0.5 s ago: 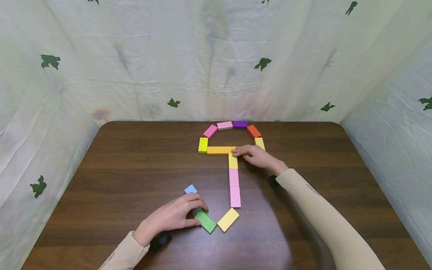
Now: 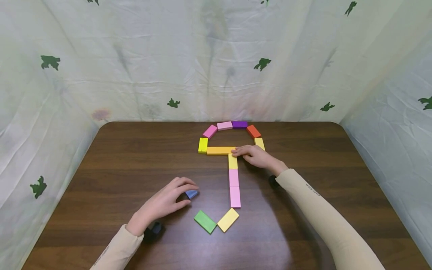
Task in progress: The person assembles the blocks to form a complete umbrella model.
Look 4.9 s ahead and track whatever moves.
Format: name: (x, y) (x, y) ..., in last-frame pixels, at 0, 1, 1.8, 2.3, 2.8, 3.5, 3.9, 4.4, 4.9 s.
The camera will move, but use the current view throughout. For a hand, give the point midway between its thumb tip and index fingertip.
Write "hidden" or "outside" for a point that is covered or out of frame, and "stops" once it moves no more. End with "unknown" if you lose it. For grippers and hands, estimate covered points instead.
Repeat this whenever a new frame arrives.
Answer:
light blue block: (191, 194) (192, 202) (193, 205) (193, 206) (194, 205) (194, 206) (193, 207) (193, 207) hidden
left hand: (188, 196) (189, 207) (193, 215) (193, 216) (191, 210) (191, 210) (191, 213) (192, 214) unknown

